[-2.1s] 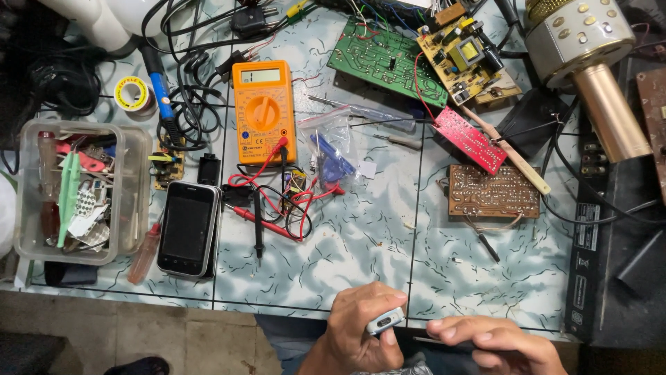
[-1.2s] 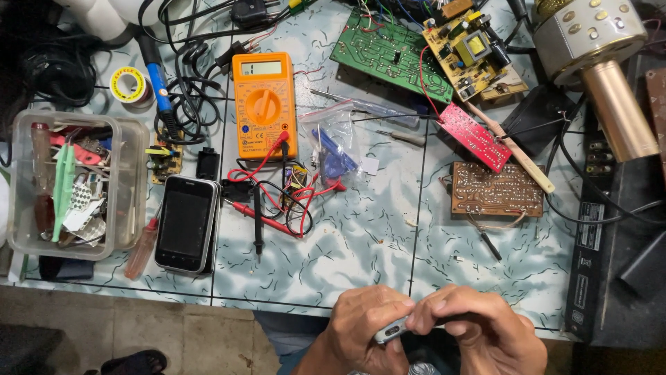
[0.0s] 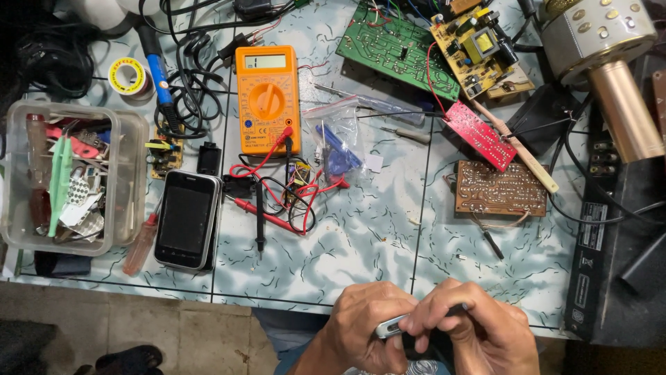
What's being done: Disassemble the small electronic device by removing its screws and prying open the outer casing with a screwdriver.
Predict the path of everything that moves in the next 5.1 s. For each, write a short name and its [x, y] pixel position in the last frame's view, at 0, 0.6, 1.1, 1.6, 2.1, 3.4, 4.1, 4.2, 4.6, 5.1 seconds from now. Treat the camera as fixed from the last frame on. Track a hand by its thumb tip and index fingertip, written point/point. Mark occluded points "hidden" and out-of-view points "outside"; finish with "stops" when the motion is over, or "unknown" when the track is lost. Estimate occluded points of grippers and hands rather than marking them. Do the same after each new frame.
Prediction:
small silver-gray electronic device: [391, 327] [390, 317] [391, 315] [395, 320] [404, 332] [391, 319] [394, 313] stops
thin black-handled screwdriver: [439, 315] [426, 351] [438, 287] [433, 286] [433, 296] [430, 308] [436, 344] [438, 341] [443, 328] [444, 342]
left hand: [403, 337]/[412, 307] [399, 326]/[408, 293] [399, 318]/[408, 298] [400, 325]/[408, 303] [408, 343]/[420, 308] [401, 327]/[412, 303] [401, 327]/[410, 291] [401, 326]/[409, 289] [401, 325]/[407, 287] [402, 319]/[408, 287]
right hand: [449, 314]/[431, 327] [433, 369]/[406, 350] [446, 281]/[429, 295] [436, 279]/[423, 297] [438, 297]/[420, 315] [438, 306]/[426, 325] [442, 353]/[413, 342] [447, 337]/[418, 337] [452, 310]/[420, 329] [453, 341]/[419, 333]

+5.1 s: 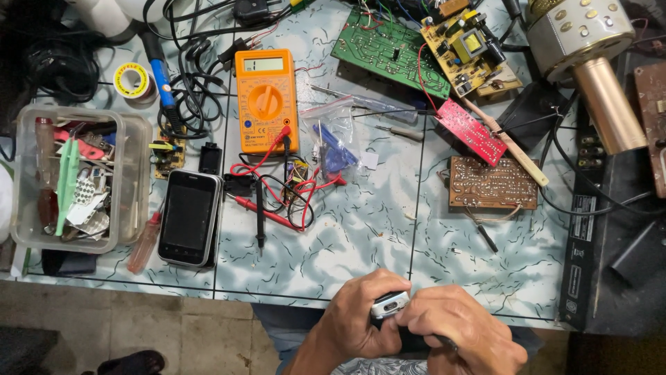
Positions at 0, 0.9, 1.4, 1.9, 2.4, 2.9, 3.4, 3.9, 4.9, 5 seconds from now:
small silver-gray electronic device: [390, 305] [390, 307] [384, 296] [386, 298] [383, 297] [389, 299] [384, 297] [387, 301] [395, 321] [395, 320]
thin black-handled screwdriver: [435, 333] [424, 281] [409, 283] [410, 274] [407, 318] [419, 286] [416, 304] [419, 317] [445, 322] [443, 321]
left hand: [397, 315]/[402, 283] [376, 317]/[413, 290] [375, 304]/[407, 286] [376, 305]/[408, 286] [370, 301]/[400, 281] [376, 304]/[409, 290] [368, 293]/[402, 281] [369, 291]/[408, 291] [370, 320]/[407, 303] [371, 321]/[407, 301]
right hand: [443, 331]/[412, 327] [425, 276]/[415, 298] [435, 278]/[409, 301] [410, 269]/[408, 292] [426, 320]/[402, 323] [428, 276]/[413, 306] [418, 292]/[406, 315] [432, 292]/[415, 323] [440, 315]/[427, 332] [448, 315]/[428, 333]

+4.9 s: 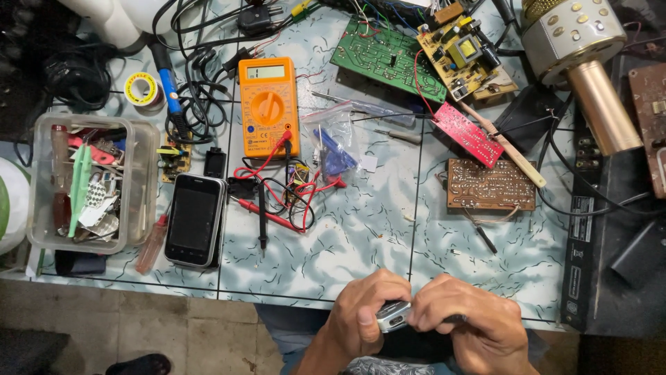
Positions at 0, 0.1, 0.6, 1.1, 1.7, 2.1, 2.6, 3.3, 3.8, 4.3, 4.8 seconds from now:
small silver-gray electronic device: [393, 317] [393, 316] [391, 317] [389, 321] [385, 308] [376, 303] [374, 306] [373, 309] [375, 325] [378, 334] [380, 335]
thin black-handled screwdriver: [441, 317] [439, 315] [425, 296] [405, 292] [479, 289] [449, 299] [437, 293] [442, 333] [437, 303] [433, 308] [427, 301]
left hand: [368, 314]/[406, 300] [368, 316]/[405, 298] [369, 314]/[406, 297] [368, 316]/[410, 310] [357, 298]/[403, 299] [347, 289]/[398, 299] [343, 290]/[396, 301] [344, 292]/[395, 303] [346, 305]/[397, 318] [353, 317]/[397, 325] [356, 314]/[404, 328]
right hand: [437, 310]/[424, 327] [443, 309]/[425, 328] [434, 294]/[417, 317] [414, 292]/[409, 316] [489, 288]/[463, 299] [455, 295]/[437, 306] [447, 291]/[424, 301] [451, 342]/[418, 334] [444, 301]/[425, 312] [436, 305]/[420, 324] [429, 299]/[414, 322]

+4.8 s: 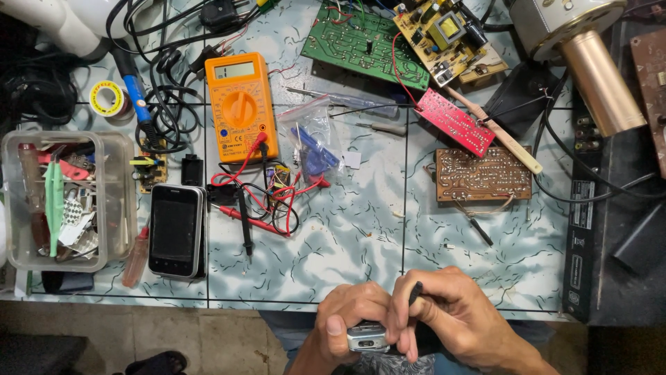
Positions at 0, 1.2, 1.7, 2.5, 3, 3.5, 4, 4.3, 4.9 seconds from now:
small silver-gray electronic device: [366, 339] [361, 337] [363, 325] [361, 319] [361, 316] [353, 308] [347, 303] [341, 291] [343, 284]
thin black-handled screwdriver: [410, 304] [413, 323] [423, 350] [400, 346] [424, 299] [422, 311] [413, 309] [406, 297] [405, 283]
left hand: [339, 320]/[392, 329] [334, 314]/[388, 328] [332, 302]/[386, 316] [329, 298]/[384, 310] [329, 294]/[385, 310] [321, 286]/[378, 303] [313, 276]/[371, 299] [308, 263]/[364, 291] [312, 258]/[365, 283]
right hand: [410, 305]/[400, 325] [415, 316]/[399, 346] [409, 335]/[401, 353] [393, 361]/[396, 370] [434, 296]/[415, 309] [434, 313]/[407, 314] [418, 312]/[405, 309] [412, 299]/[399, 298] [411, 284]/[399, 285]

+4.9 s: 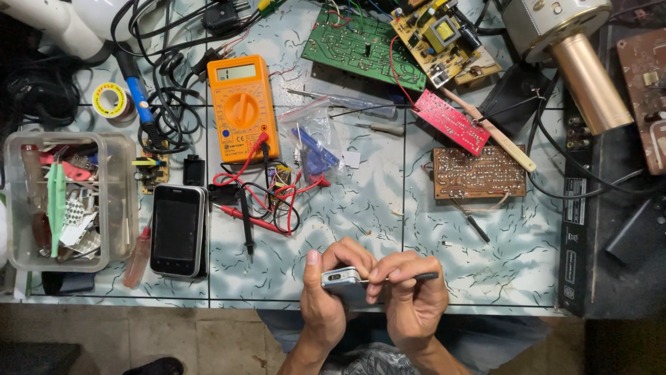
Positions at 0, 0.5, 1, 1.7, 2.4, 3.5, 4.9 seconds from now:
small silver-gray electronic device: [341, 280] [350, 289] [368, 303] [372, 308] [371, 306] [389, 279] [385, 290]
thin black-handled screwdriver: [402, 278] [435, 282] [437, 317] [446, 323] [433, 318] [441, 287] [441, 302]
left hand: [311, 254]/[363, 279] [318, 279]/[353, 277] [363, 326]/[363, 290] [400, 362]/[375, 285] [353, 321]/[387, 279] [387, 299]/[391, 254] [376, 309]/[392, 262]
right hand: [407, 279]/[396, 280] [441, 286]/[426, 283] [440, 317]/[421, 311] [447, 320]/[433, 321] [433, 321]/[417, 315] [435, 288]/[423, 275] [419, 317]/[405, 304]

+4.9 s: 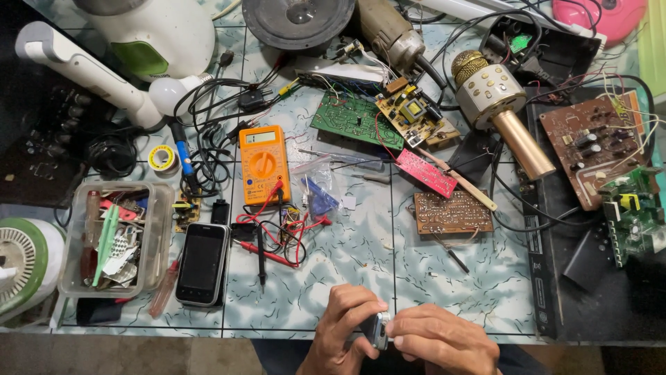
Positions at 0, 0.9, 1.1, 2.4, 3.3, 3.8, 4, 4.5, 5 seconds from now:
thin black-handled screwdriver: [427, 339] [416, 338] [420, 340] [423, 354] [420, 361] [411, 362] [407, 363] [408, 362] [438, 335]
left hand: [370, 347]/[384, 305] [365, 353]/[384, 308] [374, 359]/[390, 312] [377, 355]/[386, 308] [362, 352]/[384, 309] [373, 331]/[389, 302] [370, 331]/[376, 303] [377, 336]/[378, 309] [376, 329]/[374, 305]
right hand: [408, 353]/[396, 342] [416, 351]/[395, 338] [402, 338]/[398, 331] [389, 340]/[398, 335] [397, 342]/[399, 331] [395, 365]/[401, 342] outside/[394, 345] [398, 371]/[397, 347] [449, 334]/[429, 330]

